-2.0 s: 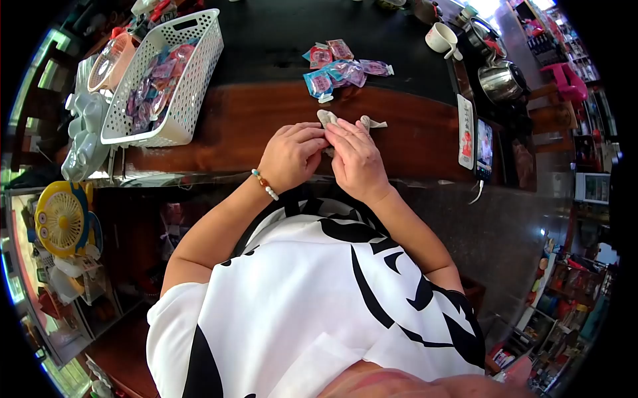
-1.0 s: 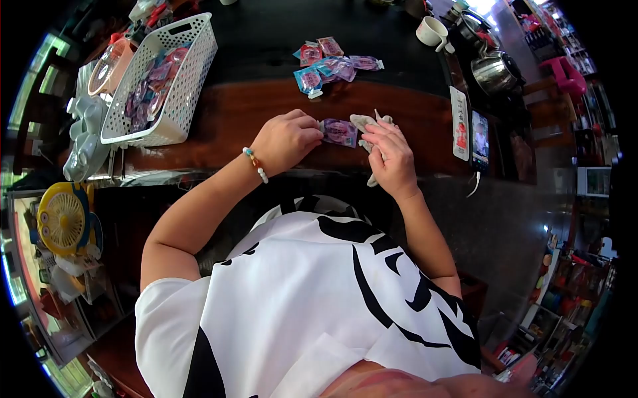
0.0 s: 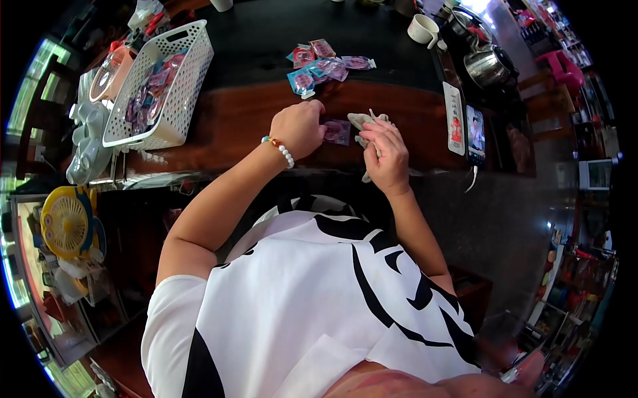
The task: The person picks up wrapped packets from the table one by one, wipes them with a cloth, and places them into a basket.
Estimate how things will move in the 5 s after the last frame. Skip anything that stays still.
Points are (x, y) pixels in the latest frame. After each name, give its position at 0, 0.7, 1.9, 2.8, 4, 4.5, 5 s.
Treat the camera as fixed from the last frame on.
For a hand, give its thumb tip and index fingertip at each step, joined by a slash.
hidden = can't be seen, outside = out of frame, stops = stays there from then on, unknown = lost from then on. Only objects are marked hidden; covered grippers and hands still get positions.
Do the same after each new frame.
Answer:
grey-white cloth: (361, 122) (362, 122) (340, 121) (371, 121) (371, 124) (304, 109) (305, 112)
purple packet: (336, 132) (335, 99) (322, 137) (304, 105) hidden hidden hidden
blue and pink packet: (302, 82) (302, 82) (302, 82) (302, 82) (314, 117) (298, 126) (296, 126)
left hand: (323, 123)/(320, 114) (316, 105)/(321, 94) (303, 159)/(305, 149) (281, 104)/(285, 107) (303, 149)/(315, 138) (298, 156)/(302, 147) (295, 154)/(297, 148)
right hand: (370, 141)/(363, 135) (371, 140)/(365, 133) (354, 137)/(342, 125) (378, 135)/(372, 123) (379, 133)/(373, 123) (317, 125)/(307, 113) (319, 136)/(307, 119)

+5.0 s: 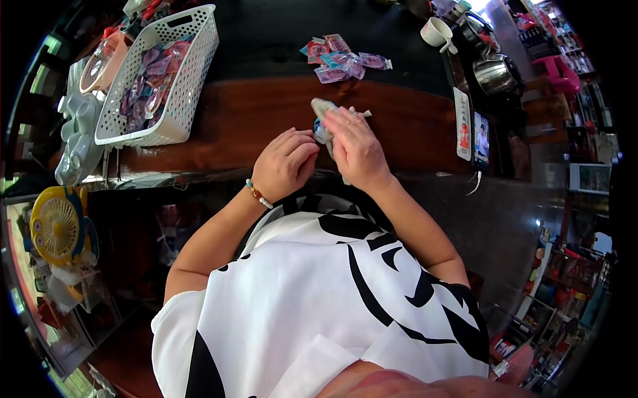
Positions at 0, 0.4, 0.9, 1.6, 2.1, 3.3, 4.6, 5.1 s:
grey-white cloth: (324, 111) (314, 120) (335, 120) (370, 121) (349, 126) (320, 129) (394, 130) (392, 130)
blue and pink packet: (319, 128) (332, 112) (327, 116) (348, 97) (330, 135) (335, 126) hidden hidden
left hand: (312, 155)/(316, 149) (301, 134)/(300, 120) (317, 111)/(324, 99) (349, 111)/(349, 104) (312, 168)/(319, 155) (305, 150)/(308, 134) (228, 53)/(233, 44) (320, 79)/(321, 76)
right hand: (337, 138)/(326, 119) (325, 152)/(312, 135) (342, 149)/(334, 130) (382, 140)/(374, 127) (361, 141)/(350, 129) (336, 168)/(319, 155) (420, 123)/(412, 135) (396, 125)/(406, 113)

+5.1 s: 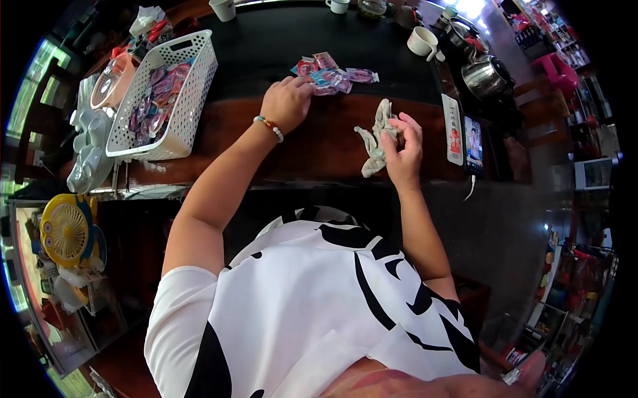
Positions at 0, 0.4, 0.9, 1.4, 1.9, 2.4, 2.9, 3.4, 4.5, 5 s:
grey-white cloth: (379, 139) (377, 138) (305, 145) (290, 135) (355, 130) (354, 128) (363, 124) (327, 134) (366, 132) (365, 130)
purple packet: (323, 90) (309, 149) (310, 148) (311, 147) (312, 147) (333, 136) (326, 138) hidden (331, 139) (279, 71)
left hand: (309, 96)/(310, 93) (293, 168)/(295, 162) (290, 169)/(292, 164) (276, 157)/(276, 146) (308, 150)/(307, 131) (329, 146)/(329, 139) (305, 164)/(311, 151) (303, 160)/(309, 149) (317, 139)/(309, 130) (269, 86)/(271, 89)
right hand: (382, 134)/(391, 122) (372, 158)/(377, 129) (312, 164)/(302, 148) (294, 167)/(284, 150) (354, 143)/(357, 129) (354, 144)/(357, 127) (362, 136)/(366, 121) (335, 148)/(332, 133) (365, 142)/(367, 127) (365, 143)/(368, 127)

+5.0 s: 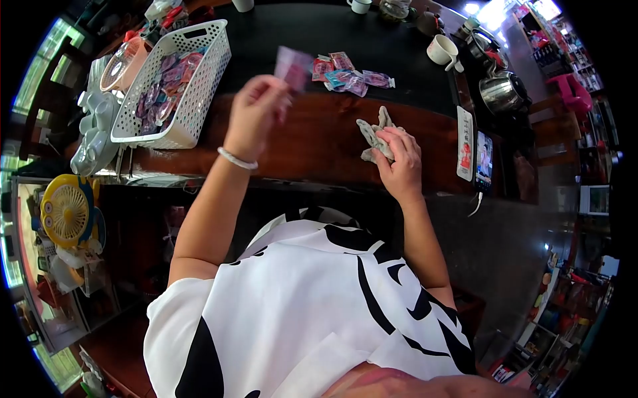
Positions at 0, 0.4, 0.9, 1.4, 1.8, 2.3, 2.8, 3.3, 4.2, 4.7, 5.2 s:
grey-white cloth: (377, 136) (376, 137) (375, 136) (377, 137) (377, 136) (377, 136) (315, 126) (328, 123) (325, 126) (379, 136) (382, 133)
blue and pink packet: (339, 78) (339, 78) (346, 72) (342, 69) (342, 68) (330, 136) (323, 134) (316, 133) (315, 129) (343, 137) (357, 134)
left hand: (282, 83)/(283, 87) (287, 74)/(288, 69) (336, 83)/(338, 72) (339, 77)/(333, 67) (338, 77)/(333, 74) (307, 146)/(309, 124) (304, 157)/(310, 149) (306, 156)/(310, 149) (304, 155)/(307, 149) (333, 142)/(343, 127) (349, 132)/(350, 130)

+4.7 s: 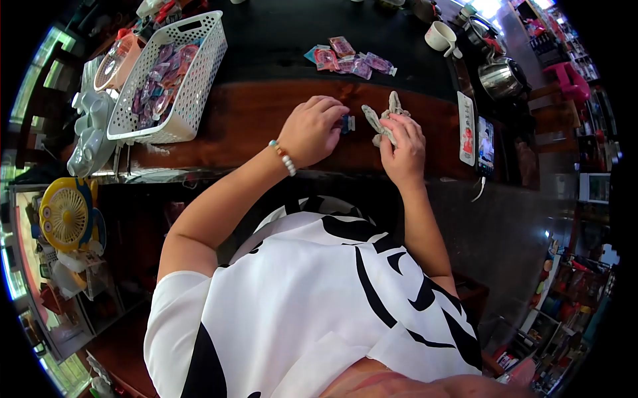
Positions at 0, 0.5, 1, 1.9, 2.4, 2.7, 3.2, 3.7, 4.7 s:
grey-white cloth: (382, 121) (385, 119) (384, 119) (307, 119) (329, 126) (318, 118) (352, 125) (388, 126) (386, 125)
blue and pink packet: (346, 123) (359, 120) (330, 124) (327, 113) (324, 118) (326, 120) (329, 123) (336, 122) hidden
left hand: (336, 128)/(345, 113) (352, 118)/(352, 116) (305, 146)/(314, 142) (300, 156)/(306, 147) (300, 156)/(311, 146) (299, 155)/(309, 146) (312, 139)/(308, 124) (331, 128)/(320, 124) (335, 59)/(317, 40)
right hand: (385, 135)/(383, 122) (387, 136)/(384, 122) (385, 135)/(383, 121) (321, 152)/(312, 139) (342, 147)/(333, 130) (327, 144)/(316, 130) (358, 136)/(356, 117) (392, 135)/(394, 117) (390, 136)/(395, 119)

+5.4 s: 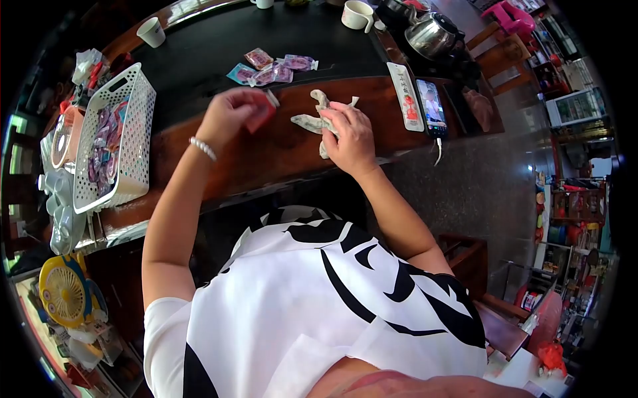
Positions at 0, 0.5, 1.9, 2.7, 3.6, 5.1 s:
grey-white cloth: (319, 121) (284, 120) (245, 141) (302, 118) (251, 144) (295, 116)
red packet: (261, 113) (255, 148) hidden (267, 148) hidden (264, 145)
left hand: (252, 106)/(261, 97) (244, 174)/(248, 164) (240, 174)/(244, 165) (271, 136)/(267, 130) (249, 176)/(255, 168) (256, 170)/(254, 151)
right hand: (325, 130)/(323, 113) (295, 128)/(288, 110) (261, 166)/(248, 162) (312, 133)/(306, 119) (268, 164)/(256, 149) (310, 129)/(301, 120)

